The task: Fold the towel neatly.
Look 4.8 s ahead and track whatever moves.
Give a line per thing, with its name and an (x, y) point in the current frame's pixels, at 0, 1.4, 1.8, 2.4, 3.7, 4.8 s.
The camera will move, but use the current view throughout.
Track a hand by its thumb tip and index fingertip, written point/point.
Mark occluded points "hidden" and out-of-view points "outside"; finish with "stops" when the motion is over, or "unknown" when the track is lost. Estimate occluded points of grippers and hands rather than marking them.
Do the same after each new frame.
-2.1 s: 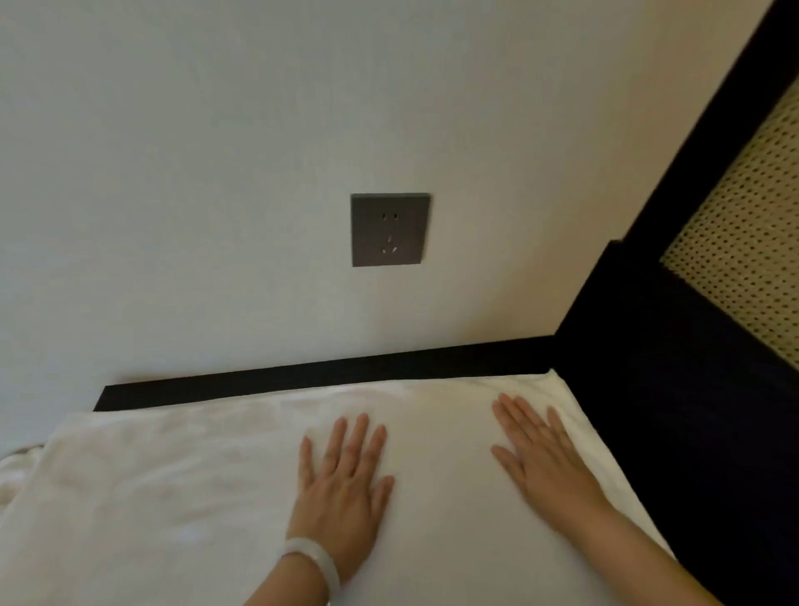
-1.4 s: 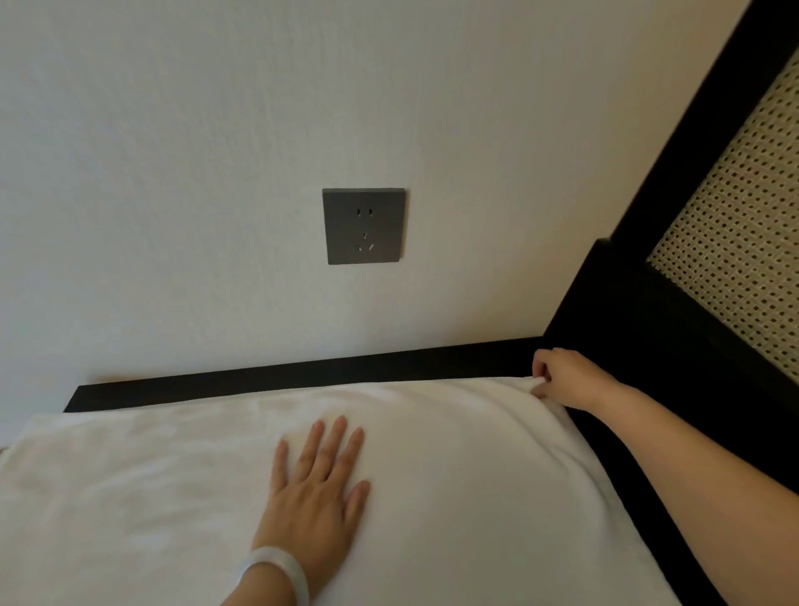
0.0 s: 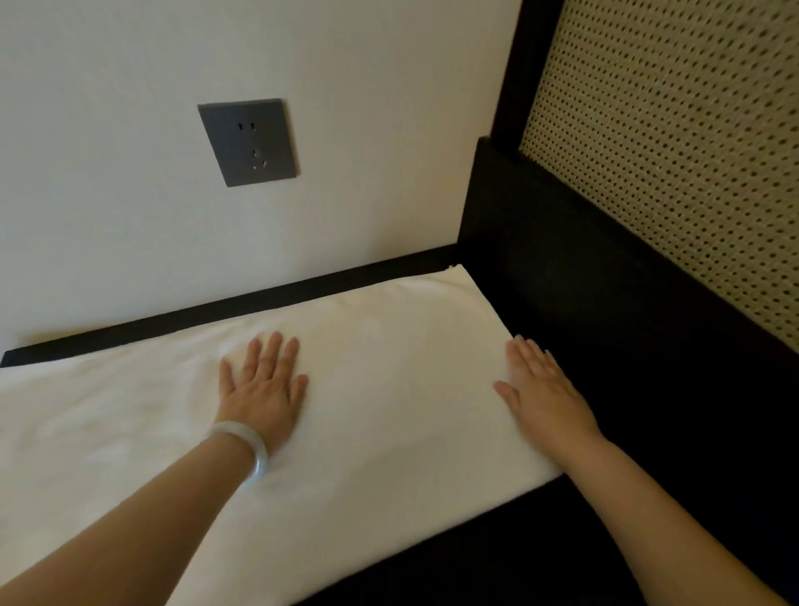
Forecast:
white towel: (268, 419) (251, 439) (191, 460) (170, 478) (163, 483) (163, 483)
left hand: (300, 370)/(289, 334) (309, 458)/(303, 423) (273, 433)/(281, 408) (289, 491)/(264, 480) (257, 372)/(238, 338) (288, 411)/(288, 396)
right hand: (501, 374)/(515, 333) (540, 408)/(566, 404) (384, 386)/(382, 360) (229, 368)/(273, 330) (275, 340)/(289, 302) (295, 352)/(316, 310)

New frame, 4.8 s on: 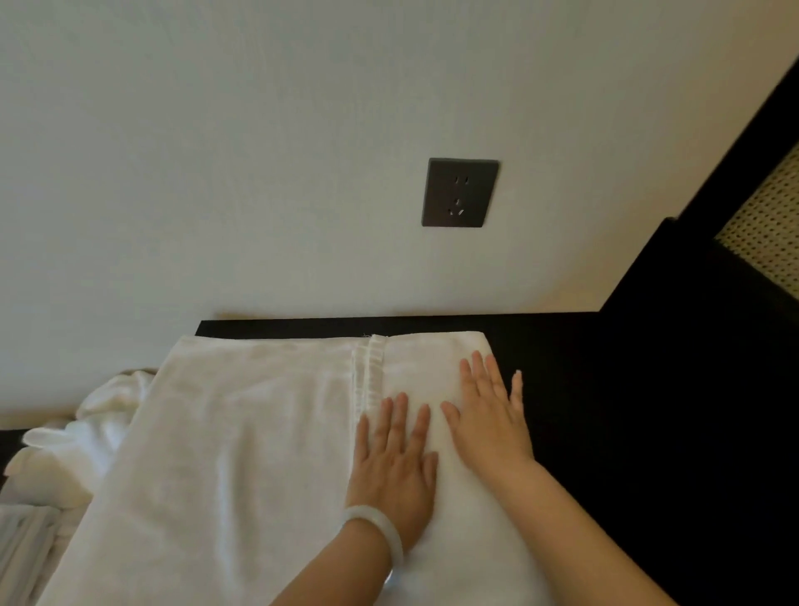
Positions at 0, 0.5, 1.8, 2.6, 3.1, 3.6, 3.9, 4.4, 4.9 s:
white towel: (306, 462) (306, 462) (306, 462) (290, 508) (261, 529) (392, 497) (363, 494) (344, 512) (349, 532)
left hand: (431, 446)/(421, 428) (431, 455)/(423, 400) (246, 593)/(246, 541) (60, 541)/(87, 532) (69, 523)/(135, 430) (441, 497)/(444, 439) (364, 537)/(360, 451) (271, 482)/(276, 448) (229, 511)/(232, 433)
right hand: (447, 390)/(467, 353) (483, 475)/(505, 427) (292, 505)/(334, 428) (310, 476)/(312, 417) (299, 443)/(308, 425) (474, 485)/(488, 466) (437, 459)/(428, 438) (388, 423)/(397, 393) (446, 441)/(463, 415)

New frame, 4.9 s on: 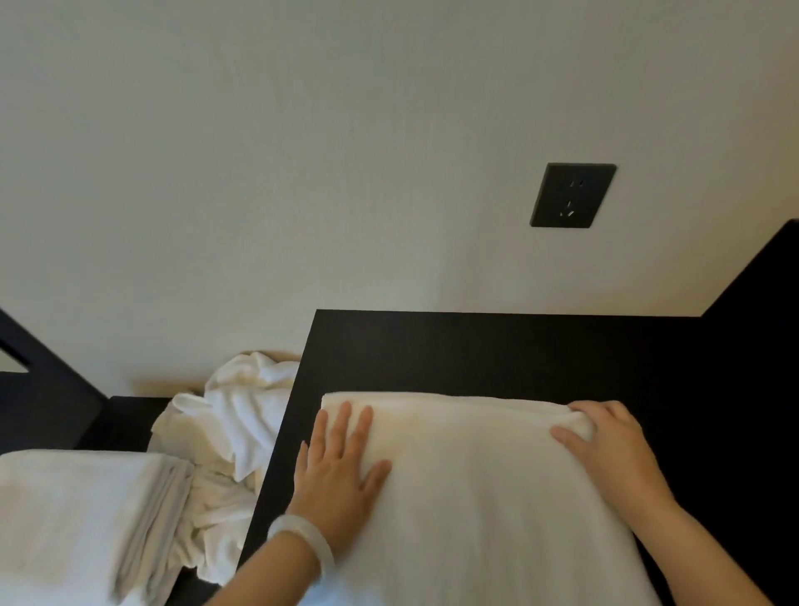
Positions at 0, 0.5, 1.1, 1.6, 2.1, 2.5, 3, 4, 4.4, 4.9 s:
white towel: (468, 500) (462, 505) (459, 504) (461, 497) (445, 456) (447, 447) (457, 454) stops
left hand: (384, 461)/(366, 402) (357, 440)/(343, 423) (334, 405)/(334, 411) (425, 400)/(415, 369) (540, 449)/(539, 401) (541, 445)/(543, 397) (549, 471)/(537, 421) (367, 466)/(357, 414) (442, 402)/(435, 362) (448, 403)/(438, 366)
right hand: (555, 428)/(569, 406) (569, 432)/(567, 414) (559, 399)/(559, 390) (570, 394)/(584, 394) (610, 480)/(613, 492) (606, 481)/(624, 495) (552, 461)/(553, 412) (538, 454)/(558, 405) (452, 392)/(454, 352) (468, 387)/(473, 350)

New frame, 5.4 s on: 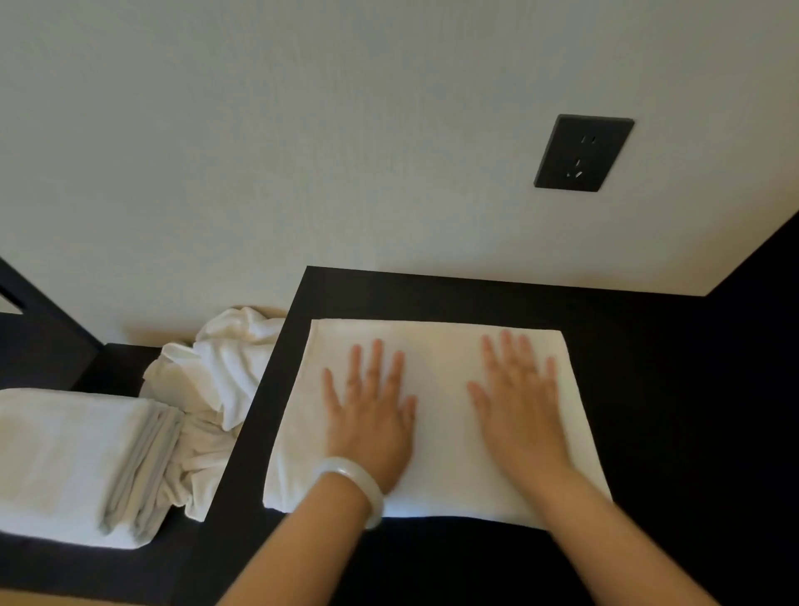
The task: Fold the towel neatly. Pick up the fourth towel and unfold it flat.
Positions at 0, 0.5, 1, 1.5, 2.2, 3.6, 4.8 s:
white towel: (437, 415) (437, 415) (440, 420) (400, 450) (10, 502) (47, 435) (67, 411)
left hand: (407, 394)/(394, 353) (356, 418)/(341, 367) (314, 400)/(283, 394) (278, 427)/(273, 427) outside outside (67, 414)/(73, 374)
right hand: (475, 379)/(491, 342) (512, 417)/(537, 373) (553, 409)/(574, 405) (486, 392)/(503, 368) (116, 423)/(151, 385) (107, 420)/(125, 422) (170, 412)/(208, 392)

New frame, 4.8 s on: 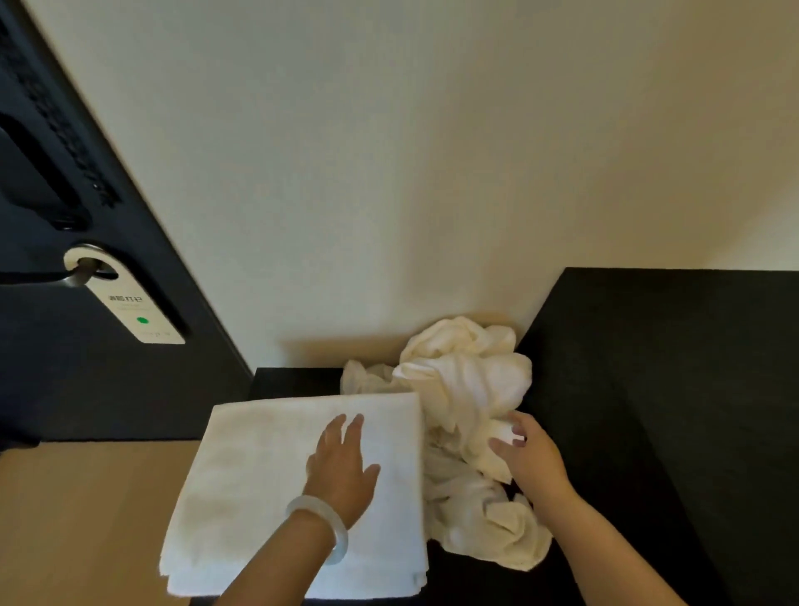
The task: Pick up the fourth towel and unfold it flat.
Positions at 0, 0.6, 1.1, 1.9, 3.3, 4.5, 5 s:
white towel: (472, 394) (472, 394) (487, 375) outside outside outside outside
left hand: (379, 454)/(357, 408) (428, 385)/(416, 344) (455, 338)/(466, 324) outside outside (762, 424)/(743, 394) (680, 427)/(624, 408)
right hand: (488, 439)/(504, 412) (459, 387)/(477, 344) (499, 360)/(501, 359) outside outside outside (752, 405)/(752, 401)

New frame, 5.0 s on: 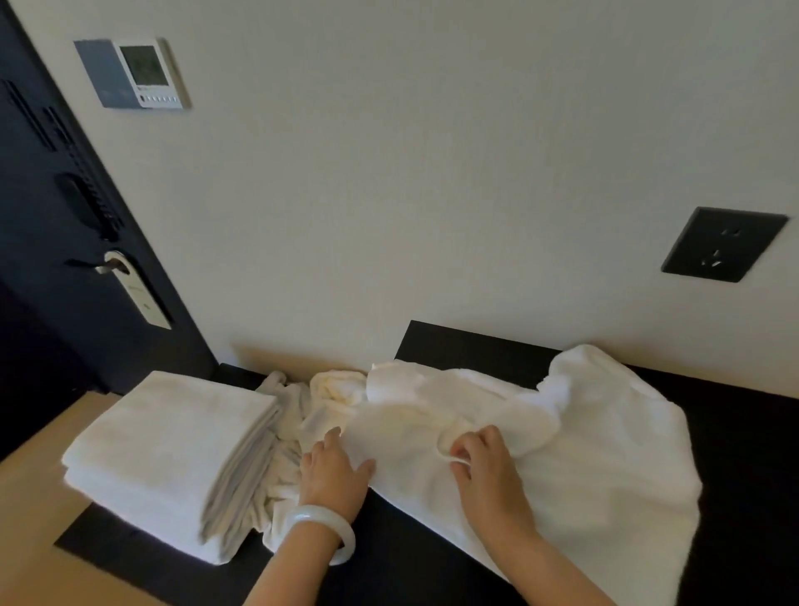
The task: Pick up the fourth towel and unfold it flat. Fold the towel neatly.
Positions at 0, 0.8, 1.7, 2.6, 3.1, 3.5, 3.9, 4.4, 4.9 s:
white towel: (537, 456) (563, 428) (516, 309) (691, 175) (733, 145) (588, 415) (547, 482) (545, 510) (543, 525)
left hand: (366, 451)/(338, 426) (457, 395)/(470, 334) (457, 127)/(462, 124) outside outside (412, 404)/(410, 400) (382, 552)/(376, 517) (480, 524)/(463, 456) (424, 484)/(399, 445)
right hand: (454, 459)/(453, 454) (487, 397)/(460, 380) (791, 327)/(786, 324) outside outside outside outside (629, 557)/(650, 503) (709, 556)/(708, 532)

